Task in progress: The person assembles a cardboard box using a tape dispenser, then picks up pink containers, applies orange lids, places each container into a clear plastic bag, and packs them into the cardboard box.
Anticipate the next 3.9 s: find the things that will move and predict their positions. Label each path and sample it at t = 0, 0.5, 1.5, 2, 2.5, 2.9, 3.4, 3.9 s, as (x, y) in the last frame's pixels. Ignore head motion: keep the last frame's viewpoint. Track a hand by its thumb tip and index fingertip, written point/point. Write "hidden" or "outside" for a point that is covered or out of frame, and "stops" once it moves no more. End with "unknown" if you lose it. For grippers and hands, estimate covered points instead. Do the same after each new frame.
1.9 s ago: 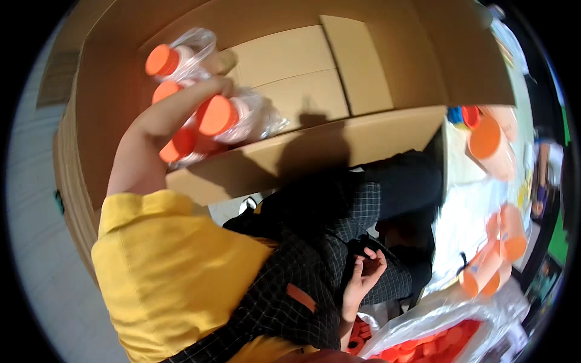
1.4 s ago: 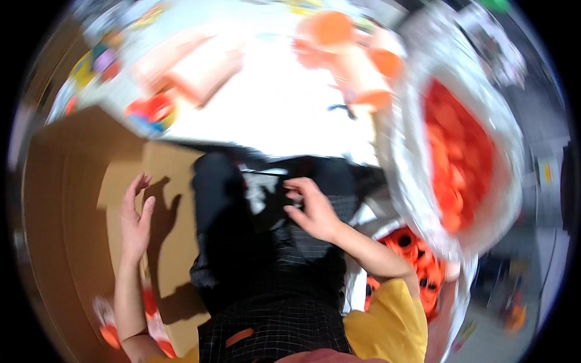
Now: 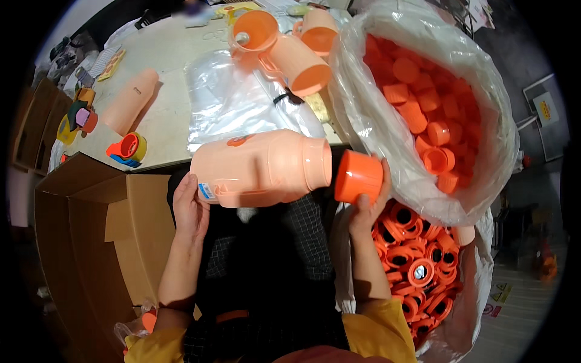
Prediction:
pink container with handle: (259, 169) (288, 226) (267, 236) (269, 234) (265, 231) (270, 224) (267, 215) (269, 214)
orange cup-shaped lid: (359, 178) (254, 272) (230, 266) (220, 258) (224, 249) (227, 240) (230, 232) (232, 230)
left hand: (189, 172)/(201, 164) (266, 236)/(267, 211) (249, 227)/(256, 214) (276, 259)/(275, 238) (266, 253)/(256, 216) (231, 106)/(224, 105) (246, 122)/(246, 113) (263, 149)/(260, 147)
right hand: (351, 190)/(371, 158) (331, 239)/(339, 222) (314, 240)/(307, 202) (311, 219)/(309, 196) (308, 201)/(301, 179) (305, 198)/(299, 181) (294, 188)/(291, 180) (296, 188)/(292, 177)

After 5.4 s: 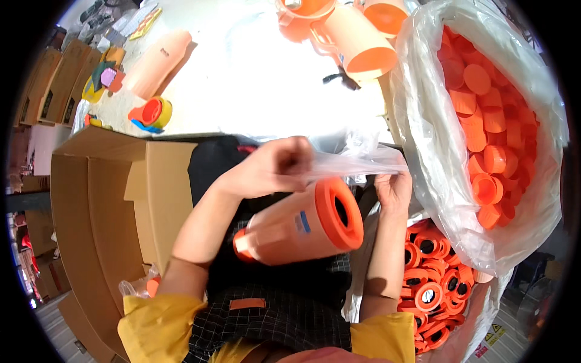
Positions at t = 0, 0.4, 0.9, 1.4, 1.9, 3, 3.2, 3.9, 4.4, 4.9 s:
pink container with handle: (289, 226) (270, 229) (137, 234) (181, 262) hidden hidden hidden (153, 267) stops
pink container with handle: (159, 64) (159, 64) (159, 64) (159, 64) (153, 50) (272, 192) (299, 178) (278, 182) (265, 178) (293, 222)
orange cup-shaped lid: (241, 244) (167, 269) (135, 279) (180, 272) hidden hidden hidden (151, 270) stops
orange cup-shaped lid: hidden hidden hidden hidden hidden (466, 106) (470, 116) (359, 190) (320, 238) (244, 268)
orange ring lid with black center: (340, 213) (309, 207) (135, 196) hidden hidden hidden hidden hidden hidden hidden
clear plastic bag: (350, 159) (324, 191) (146, 220) (181, 254) hidden hidden hidden hidden (140, 269) (140, 269)
left hand: (304, 156)/(297, 163) (252, 241)/(248, 215) (130, 258)/(119, 253) (165, 262)/(162, 262) (126, 218)/(120, 208) (213, 181)/(222, 178) (228, 168)/(240, 163) (222, 173)/(233, 165) (213, 185)/(210, 189) (301, 225)/(298, 178)
right hand: (396, 152)/(396, 149) (306, 245)/(315, 225) (218, 291)/(188, 254) (220, 109)/(225, 84) (160, 64)/(159, 60) (445, 116)/(447, 115) (444, 119)/(449, 113) (390, 194)/(378, 169) (375, 205)/(359, 179) (374, 218)/(381, 204)

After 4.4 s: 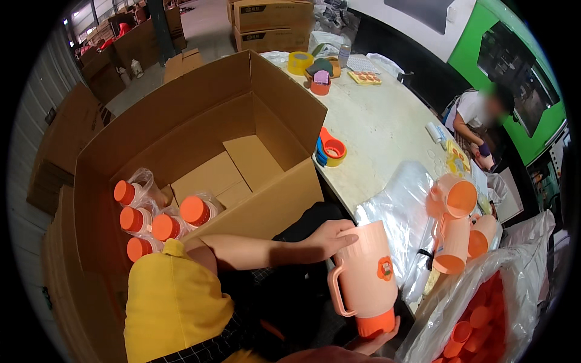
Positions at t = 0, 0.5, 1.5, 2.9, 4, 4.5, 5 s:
pink container with handle: (366, 270) (344, 303) (346, 315) (324, 327) (341, 303) (338, 308) (338, 308)
orange cup-shaped lid: (375, 322) (289, 298) (282, 297) (287, 282) (294, 281) (290, 288) (290, 288)
orange ring lid with black center: hidden hidden outside (355, 349) (376, 320) stops
clear plastic bag: hidden hidden hidden hidden (397, 239) (394, 273) (394, 264)
left hand: (362, 249)/(352, 247) (350, 309)/(374, 286) (343, 297)/(350, 291) (310, 318)/(331, 309) (395, 257)/(393, 257) (395, 300)/(399, 297) (379, 269)/(377, 265)
right hand: (392, 332)/(390, 314) (368, 343)/(372, 340) outside (397, 313)/(362, 309) (388, 297)/(383, 294) (384, 292)/(394, 285) (398, 322)/(398, 319)

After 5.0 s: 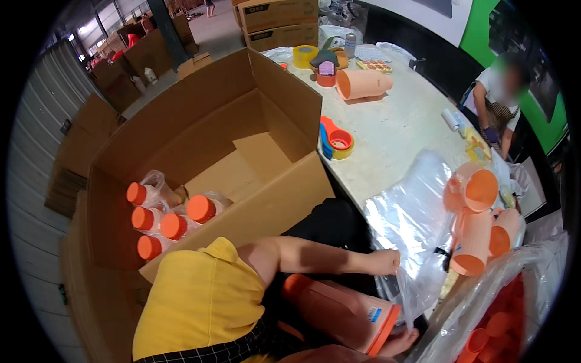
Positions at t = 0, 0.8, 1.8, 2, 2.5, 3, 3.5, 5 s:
pink container with handle: (342, 315) (338, 253) (247, 186) stops
pink container with handle: (472, 241) (472, 241) (480, 246) (485, 249) (460, 273) (428, 295) (409, 303) (362, 289)
orange cup-shaped lid: (295, 289) (281, 281) (244, 183) stops
orange ring lid with black center: (385, 330) (390, 226) hidden hidden hidden hidden hidden hidden
clear plastic bag: (413, 268) (365, 245) (259, 182) stops
left hand: (395, 272)/(393, 268) (299, 258)/(310, 247) (226, 158)/(220, 151) (264, 141)/(266, 132) (445, 345)/(484, 314) (424, 338)/(467, 297) (409, 299)/(431, 266) (350, 234)/(355, 242)
right hand: (412, 331)/(412, 327) (289, 301)/(302, 280) (475, 257)/(473, 257) (461, 284)/(463, 280) (419, 333)/(426, 324) (424, 341)/(434, 329) (411, 337)/(408, 334) (367, 353)/(404, 336)

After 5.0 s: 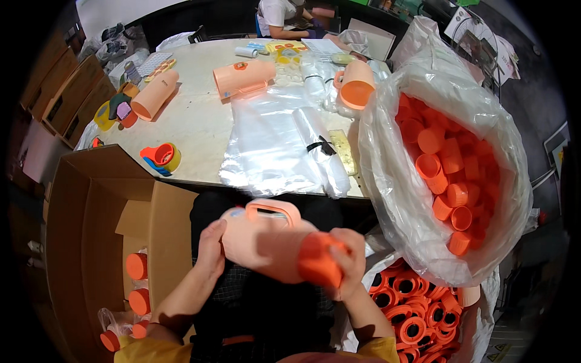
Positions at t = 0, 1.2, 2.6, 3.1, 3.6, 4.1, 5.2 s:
pink container with handle: (265, 243) (289, 255) (282, 273) (277, 262) (280, 264) (280, 264) (143, 229)
orange cup-shaped lid: (321, 260) (241, 286) (234, 285) (236, 283) (239, 284) (239, 284) (131, 233)
orange ring lid with black center: hidden (400, 319) (318, 253) (315, 243) (320, 240) (320, 240) hidden
clear plastic bag: hidden hidden hidden (283, 166) (305, 193) (335, 196) (147, 222)
left hand: (219, 218)/(231, 217) (265, 253)/(269, 238) (275, 291)/(279, 268) (295, 185)/(292, 181) (307, 181)/(311, 181) (292, 205)/(288, 199) (130, 218)/(132, 220)
right hand: (324, 278)/(335, 238) (407, 321)/(410, 323) (313, 253)/(319, 240) (312, 235)/(310, 214) (319, 200)/(327, 188) (360, 213)/(357, 207) (243, 284)/(235, 256)

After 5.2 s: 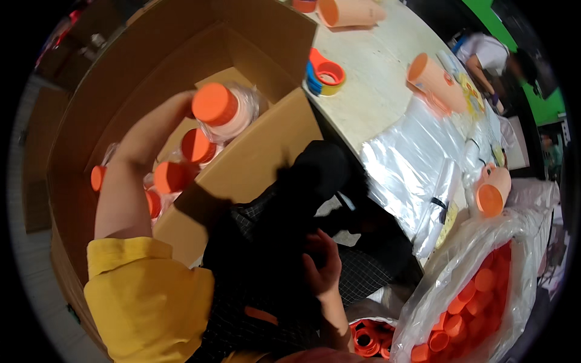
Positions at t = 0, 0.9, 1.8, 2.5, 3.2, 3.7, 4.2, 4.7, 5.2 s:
pink container with handle: (231, 111) hidden (257, 105) stops
pink container with handle: (437, 84) (437, 84) (366, 199) (338, 228) (345, 281) (347, 287) (330, 288) (352, 278) (353, 273)
orange cup-shaped lid: (214, 103) hidden (264, 96) stops
orange cup-shaped lid: hidden (468, 295) (416, 285) (299, 264) (306, 274) (310, 271) (314, 268) (318, 264) (332, 255)
orange ring lid with black center: hidden hidden hidden hidden (383, 296) (377, 302) (358, 316) (379, 292) (379, 293)
left hand: (227, 90)/(226, 93) (398, 103)/(401, 84) (371, 169)/(378, 164) (353, 253)/(370, 229) (349, 268)/(360, 261) (333, 280)/(350, 264) (337, 270)/(348, 257) (412, 210)/(413, 208) (433, 192)/(430, 202)
right hand: (302, 258)/(319, 231) (457, 312)/(463, 313) (422, 294)/(437, 281) (341, 348)/(349, 346) (369, 318)/(392, 299) (370, 326)/(379, 302) (330, 334)/(368, 317) (388, 298)/(403, 270) (404, 253)/(423, 247)

